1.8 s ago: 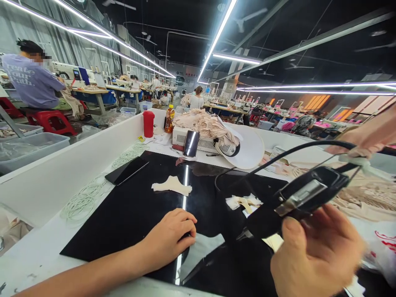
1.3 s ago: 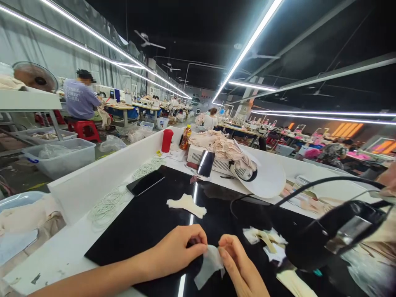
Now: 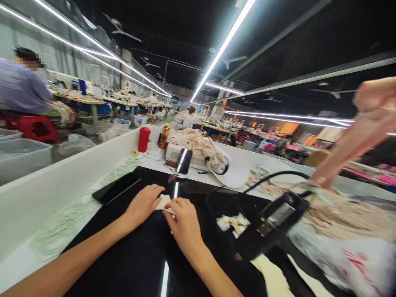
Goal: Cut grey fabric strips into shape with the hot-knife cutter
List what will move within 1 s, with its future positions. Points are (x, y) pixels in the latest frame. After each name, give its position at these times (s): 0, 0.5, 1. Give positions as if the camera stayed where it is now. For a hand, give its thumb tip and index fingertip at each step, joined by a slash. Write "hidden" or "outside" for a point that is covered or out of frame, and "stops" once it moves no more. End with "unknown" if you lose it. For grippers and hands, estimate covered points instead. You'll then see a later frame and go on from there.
left hand: (162, 198)/(167, 192) (195, 242)/(201, 248) outside
right hand: (168, 213)/(165, 212) (268, 294)/(261, 296) (274, 288)/outside

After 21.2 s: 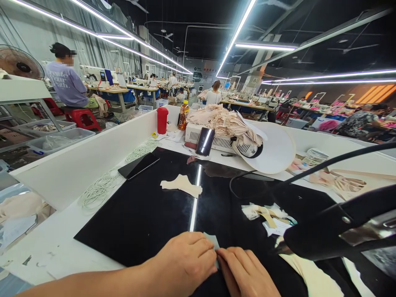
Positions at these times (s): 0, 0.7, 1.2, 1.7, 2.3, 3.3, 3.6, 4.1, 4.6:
black hot-knife cutter: (350, 227) (324, 211) (303, 198) (282, 202) (287, 203) (272, 198) (262, 197) (375, 251) (359, 251)
grey translucent fabric piece: (212, 245) (220, 258) (221, 258) stops
left hand: (218, 267)/(216, 262) (219, 271)/(214, 267) (218, 271)/(212, 264) (220, 270)/(211, 262) (220, 269)/(211, 258) (220, 270)/(211, 259) (220, 274)/(211, 259) (219, 270)/(219, 262) (220, 276)/(220, 260)

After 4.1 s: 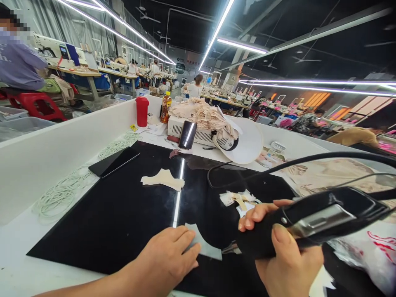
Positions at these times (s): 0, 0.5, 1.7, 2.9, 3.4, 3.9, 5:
black hot-knife cutter: (312, 221) (302, 223) (316, 232) (249, 208) (226, 202) (220, 201) (253, 195)
grey translucent fabric piece: (201, 243) (201, 242) (200, 241) (182, 238) (176, 244) (173, 244) (189, 242)
left hand: (198, 255)/(198, 248) (199, 261)/(199, 246) (197, 258)/(199, 246) (162, 257)/(168, 240) (160, 241)/(167, 234) (158, 232)/(166, 232) (181, 253)/(195, 230)
right hand: (271, 217)/(276, 204) (265, 216)/(272, 204) (274, 226)/(279, 212) (210, 209)/(224, 195) (191, 205)/(205, 191) (188, 202)/(199, 191) (219, 190)/(238, 182)

